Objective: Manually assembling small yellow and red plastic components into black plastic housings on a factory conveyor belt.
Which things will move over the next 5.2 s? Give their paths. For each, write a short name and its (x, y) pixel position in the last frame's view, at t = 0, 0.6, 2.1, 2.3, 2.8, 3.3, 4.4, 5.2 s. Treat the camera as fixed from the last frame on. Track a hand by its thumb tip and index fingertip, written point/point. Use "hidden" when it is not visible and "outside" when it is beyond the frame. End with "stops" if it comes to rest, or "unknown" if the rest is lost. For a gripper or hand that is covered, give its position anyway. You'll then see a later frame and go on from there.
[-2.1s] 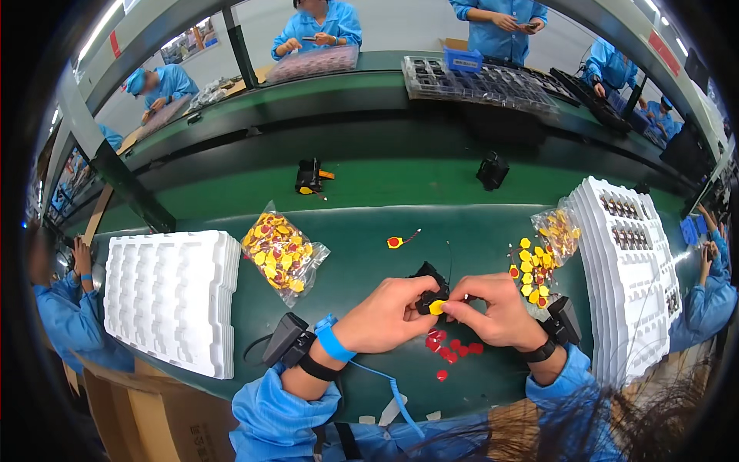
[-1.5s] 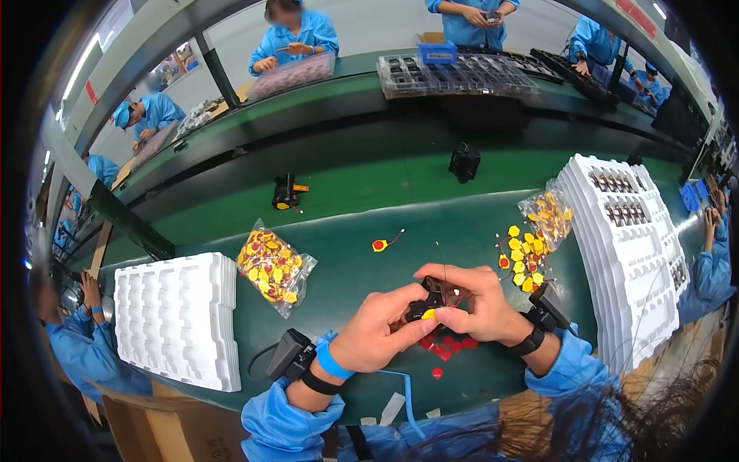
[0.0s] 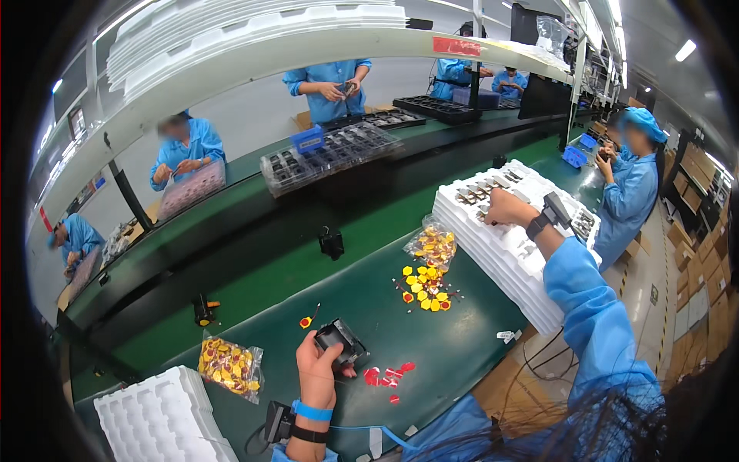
black plastic housing: (341, 344) (322, 357) (325, 354) (317, 308) (330, 247) (314, 253) stops
yellow wired disc: hidden hidden hidden hidden (334, 257) (317, 260) stops
yellow wired disc: hidden hidden hidden hidden hidden hidden (346, 336) (355, 296)
small metallic circuit strip: (487, 217) (391, 332) (356, 340) (348, 283) (348, 231) hidden hidden hidden
left hand: (339, 344)/(334, 337) (346, 343)/(336, 344) (349, 345)/(336, 345) (330, 342)/(324, 342) (323, 337)/(319, 342) (333, 340)/(329, 345) (345, 347)/(349, 345) (360, 362)/(355, 363)
right hand: (487, 217)/(496, 214) (391, 339)/(404, 343) (353, 347)/(366, 350) (345, 295)/(361, 300) (347, 228)/(360, 222) (391, 283)/(396, 277) (351, 329)/(354, 338) (365, 291)/(371, 302)

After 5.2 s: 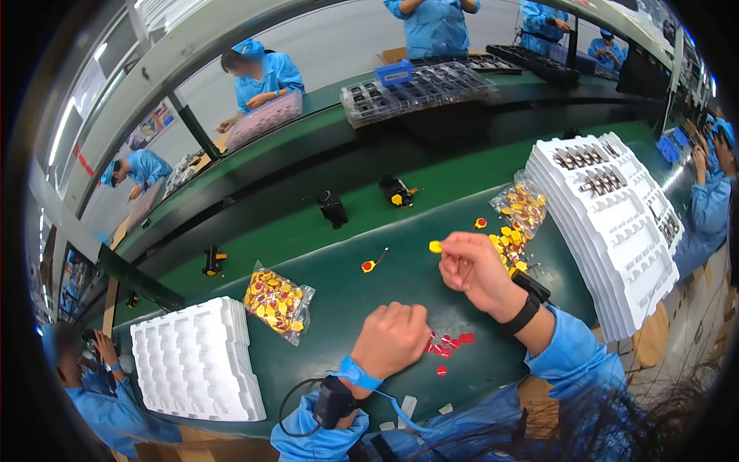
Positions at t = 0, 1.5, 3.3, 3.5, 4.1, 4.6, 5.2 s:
black plastic housing: (333, 209) (444, 270) (400, 308) (399, 307) (399, 307) (401, 304) (409, 303)
yellow wired disc: (435, 246) (427, 244) (414, 320) (412, 319) (416, 325) (414, 319) (425, 325)
left hand: (423, 321)/(418, 321) (426, 308)/(441, 292) (426, 327)/(418, 315) (425, 328)/(417, 316) (413, 321)/(413, 322) (408, 316)/(412, 318) (418, 329)/(417, 316)
right hand: (448, 243)/(452, 256) (434, 243)/(432, 253) (423, 318)/(430, 316) (422, 318)/(430, 316) (422, 314)/(417, 296) (417, 316)/(402, 276) (430, 324)/(410, 275)

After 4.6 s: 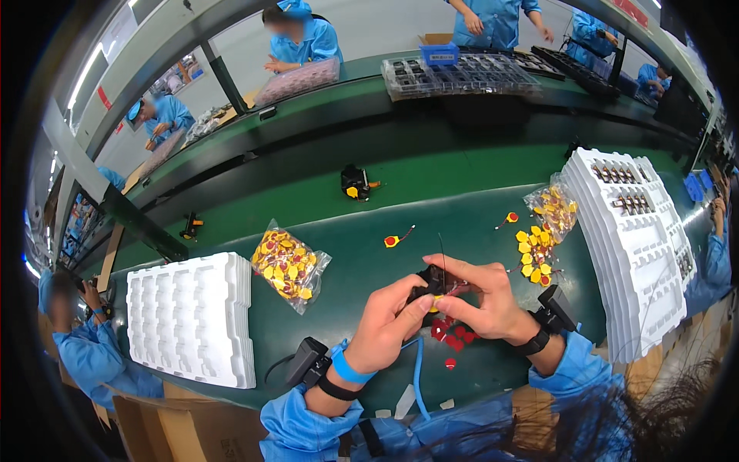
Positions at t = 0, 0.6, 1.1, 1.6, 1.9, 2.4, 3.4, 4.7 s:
black plastic housing: (431, 286) (441, 286) (437, 285) (433, 290) (444, 278) (404, 284) (407, 313) (412, 297)
small metallic circuit strip: hidden hidden hidden hidden hidden hidden (624, 200) (441, 285)
left hand: (430, 300)/(432, 304) (439, 316)/(439, 302) (432, 306)/(436, 299) (430, 297)/(434, 294) (404, 279)/(422, 286) (401, 288)/(403, 284) (423, 289)/(419, 288) (428, 289)/(416, 293)
right hand: (439, 302)/(430, 257) (451, 313)/(440, 257) (443, 304)/(438, 259) (435, 296)/(431, 266) (441, 308)/(438, 251) (586, 314)/(584, 303) (622, 210)/(629, 212) (441, 304)/(454, 290)

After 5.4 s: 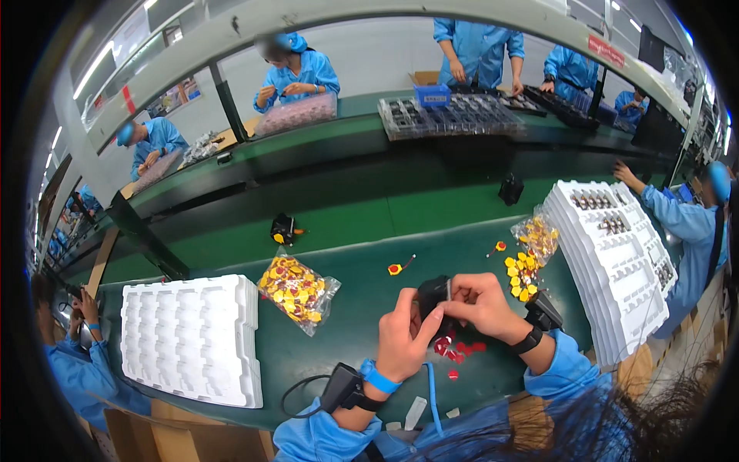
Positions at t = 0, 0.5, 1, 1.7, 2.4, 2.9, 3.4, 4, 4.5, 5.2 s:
black plastic housing: (433, 304) (431, 206) (391, 208) stops
yellow wired disc: hidden (433, 218) (395, 220) stops
yellow wired disc: (500, 246) (501, 249) (501, 251) (496, 230) (488, 235) (454, 258) (435, 308) (444, 306) (441, 309) (473, 253)
small metallic circuit strip: (448, 291) (441, 195) hidden hidden hidden hidden hidden hidden hidden hidden
left hand: (439, 307)/(426, 305) (430, 304)/(424, 305) (433, 313)/(429, 317) (431, 317)/(426, 320) (442, 325)/(438, 326) (435, 312)/(429, 322) (429, 307)/(432, 320) (430, 309)/(443, 317) (427, 313)/(437, 318) (466, 350)/(456, 343)
right hand: (443, 304)/(456, 304) (444, 201)/(454, 203) (506, 252)/(499, 244) (482, 251)/(489, 251) (495, 240)/(495, 237) (463, 268)/(468, 264) (442, 304)/(443, 296) (452, 305)/(449, 317) (451, 307)/(450, 320) (475, 254)/(476, 267)

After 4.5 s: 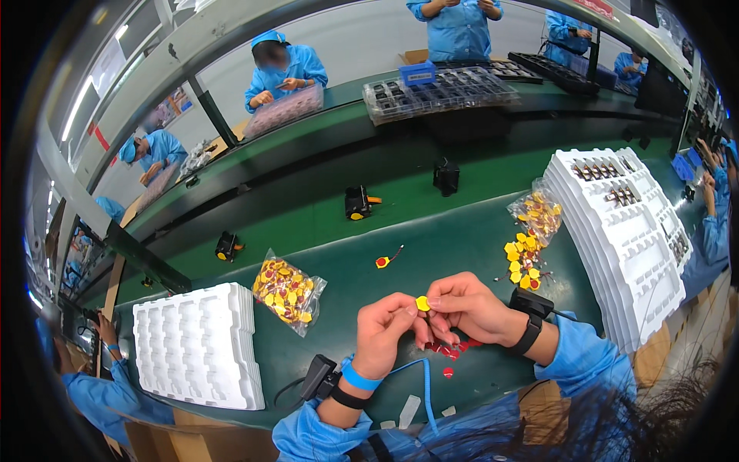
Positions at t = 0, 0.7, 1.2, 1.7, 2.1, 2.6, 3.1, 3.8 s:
black plastic housing: (446, 177) (446, 177) (446, 177) (442, 179) (423, 298) (415, 304) (423, 306) (428, 299)
yellow wired disc: (423, 304) (458, 238) (465, 229) (463, 226) (442, 277) (428, 319) (433, 327) (430, 314)
left hand: (411, 307)/(423, 312) (461, 342)/(450, 334) (405, 165)/(398, 181) (435, 182)/(432, 195) (430, 311)/(422, 298) (439, 331)/(431, 318) (433, 327)/(432, 331) (422, 308)/(426, 310)
right hand: (436, 300)/(436, 313) (463, 238)/(464, 253) (469, 231)/(468, 243) (464, 231)/(462, 239) (448, 274)/(448, 283) (440, 317)/(447, 317) (437, 316)/(430, 293) (439, 320)/(430, 281)

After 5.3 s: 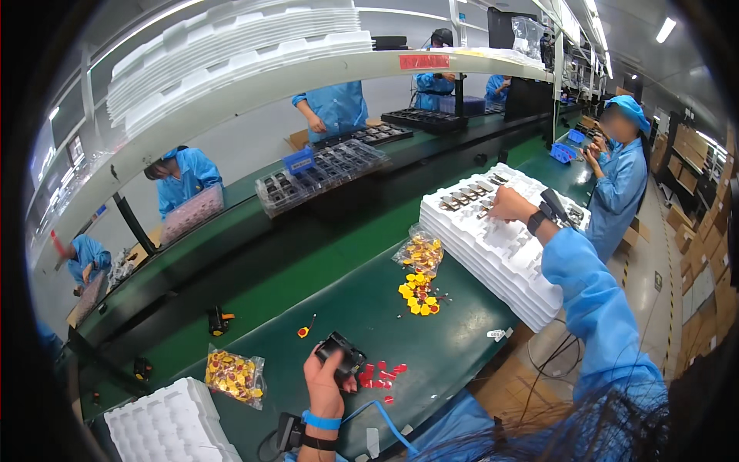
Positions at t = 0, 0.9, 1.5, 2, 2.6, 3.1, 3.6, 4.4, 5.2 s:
black plastic housing: (342, 356) (337, 353) (333, 354) (332, 354) (339, 358) (334, 354) (340, 356) (329, 258) (316, 266)
small metallic circuit strip: (488, 211) (440, 275) (349, 336) (352, 342) (357, 346) (355, 341) (354, 341) (338, 243) hidden
left hand: (335, 352)/(336, 352) (342, 348)/(346, 348) (342, 346)/(336, 352) (342, 347)/(337, 355) (347, 353)/(340, 359) (345, 349)/(337, 355) (353, 354)/(341, 357) (333, 346)/(329, 351) (335, 346)/(333, 354)
right hand: (493, 214)/(501, 215) (449, 286)/(459, 283) (356, 349)/(370, 342) (355, 354)/(371, 351) (357, 358)/(366, 356) (358, 349)/(366, 354) (357, 355)/(370, 356) (340, 246)/(351, 250) (328, 339)/(331, 333)

